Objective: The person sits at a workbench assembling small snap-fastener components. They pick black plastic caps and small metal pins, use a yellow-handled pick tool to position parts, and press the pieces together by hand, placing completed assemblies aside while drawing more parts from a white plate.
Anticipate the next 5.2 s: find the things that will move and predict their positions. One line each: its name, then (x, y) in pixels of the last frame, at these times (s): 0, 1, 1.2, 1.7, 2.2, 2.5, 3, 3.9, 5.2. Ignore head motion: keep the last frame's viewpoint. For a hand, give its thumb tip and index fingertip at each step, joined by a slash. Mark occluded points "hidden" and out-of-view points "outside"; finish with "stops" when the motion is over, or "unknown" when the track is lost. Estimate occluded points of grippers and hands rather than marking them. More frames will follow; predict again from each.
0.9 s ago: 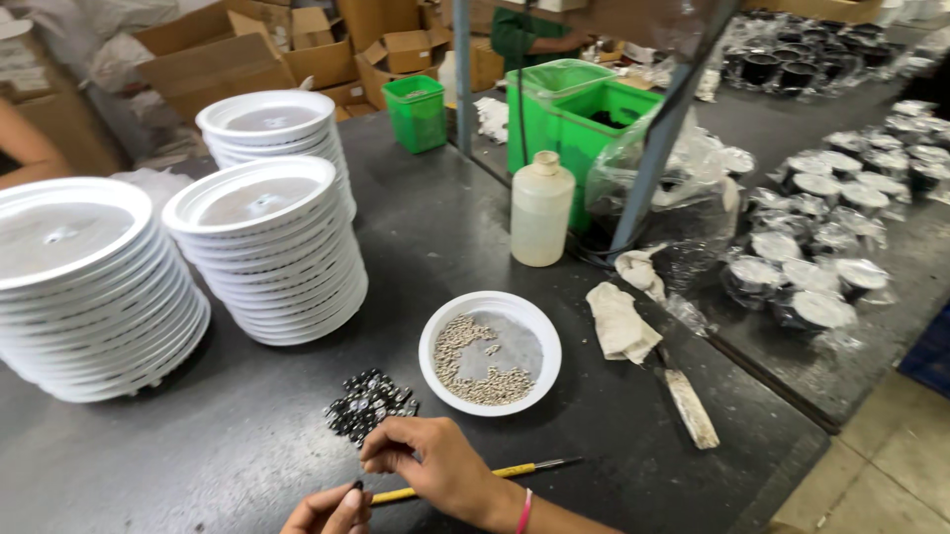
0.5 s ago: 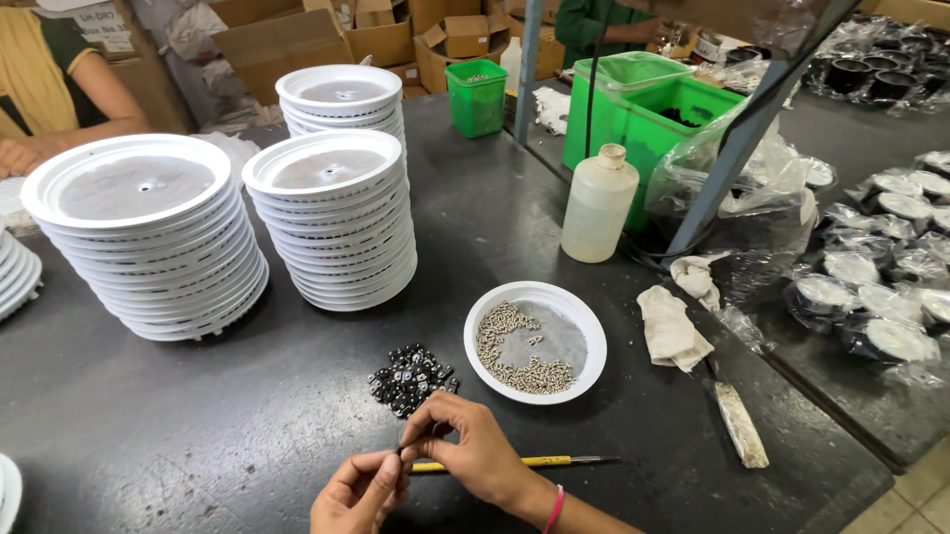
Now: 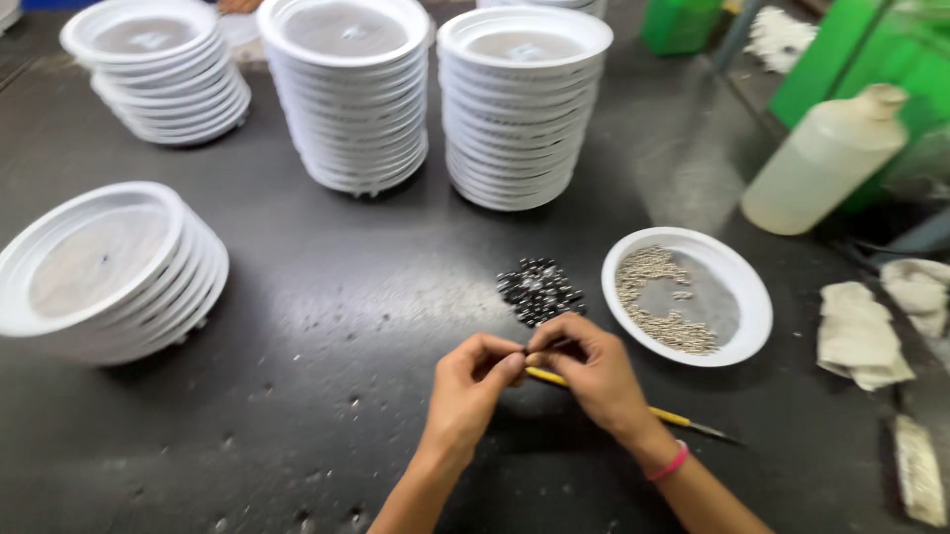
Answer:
yellow-handled pick tool: (650, 411) (650, 411) (607, 394) (596, 353) (605, 349) (607, 346) (604, 347) (606, 351) (598, 363)
small black plastic cap: (525, 352) (523, 341) (466, 316) (466, 317) (470, 321) (472, 322) (471, 324) (470, 330) (471, 331)
left hand: (517, 359)/(521, 354) (521, 350)/(518, 340) (469, 323)/(470, 298) (457, 317)/(467, 306) (462, 323)/(456, 298) (464, 322)/(456, 300) (462, 323)/(453, 301) (466, 331)/(454, 305) (466, 332)/(447, 300)
right hand: (538, 356)/(536, 349) (555, 364)/(552, 346) (561, 388)/(572, 373) (554, 334)/(555, 318) (552, 344)/(552, 327) (553, 345)/(552, 326) (552, 346)/(551, 327) (548, 348)/(549, 334) (549, 342)/(549, 346)

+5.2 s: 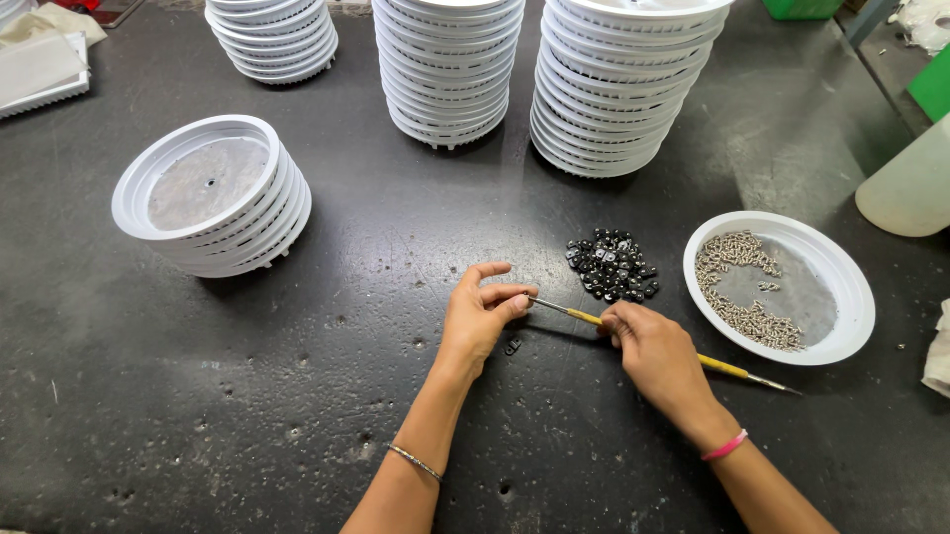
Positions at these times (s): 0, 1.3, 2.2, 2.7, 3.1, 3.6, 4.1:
yellow-handled pick tool: (663, 346) (663, 341) (665, 340) (666, 345) (690, 352) stops
small black plastic cap: (528, 298) (529, 298) (531, 299) (532, 299) (544, 294) (580, 330) hidden
left hand: (524, 298)/(508, 265) (523, 299)/(506, 265) (525, 299)/(509, 264) (528, 301)/(510, 265) (536, 302)/(518, 256) (571, 323)/(552, 263) (476, 262)/(465, 240)
right hand: (608, 319)/(607, 323) (608, 320)/(611, 318) (608, 324)/(611, 318) (602, 327)/(608, 321) (600, 330)/(608, 308) (595, 328)/(595, 322) (646, 295)/(639, 281)

